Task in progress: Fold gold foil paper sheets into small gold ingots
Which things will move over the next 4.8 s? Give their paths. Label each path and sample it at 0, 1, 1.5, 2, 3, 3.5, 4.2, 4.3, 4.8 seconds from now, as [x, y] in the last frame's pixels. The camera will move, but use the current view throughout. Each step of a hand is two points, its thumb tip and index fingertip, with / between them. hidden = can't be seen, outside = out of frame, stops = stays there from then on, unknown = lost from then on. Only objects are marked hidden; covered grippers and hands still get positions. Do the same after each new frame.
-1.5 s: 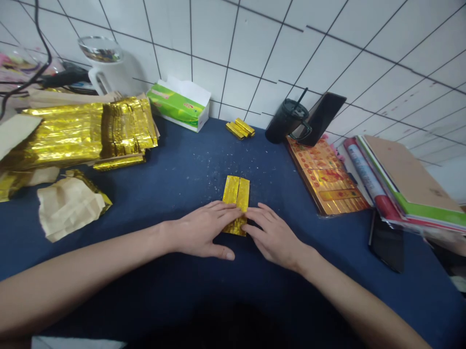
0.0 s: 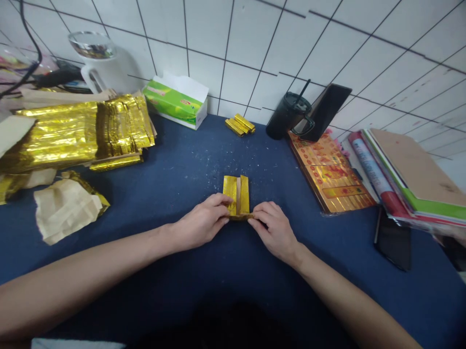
folded gold foil paper sheet: [237, 198] [238, 197] [239, 197] [239, 197] [239, 197] [247, 206] [248, 210] [247, 211] [241, 213]
left hand: [228, 219]/[230, 224] [227, 211]/[221, 216] [228, 212]/[219, 216] [229, 209]/[219, 215] [225, 213]/[228, 213] [223, 216]/[230, 208] [230, 227]/[232, 209] [229, 226]/[234, 210] [229, 227]/[236, 212]
right hand: [251, 218]/[249, 223] [248, 212]/[252, 221] [249, 211]/[253, 222] [248, 210]/[252, 221] [249, 212]/[248, 215] [234, 247]/[232, 228] [225, 270]/[225, 239] [232, 258]/[228, 239] [247, 222]/[242, 209]

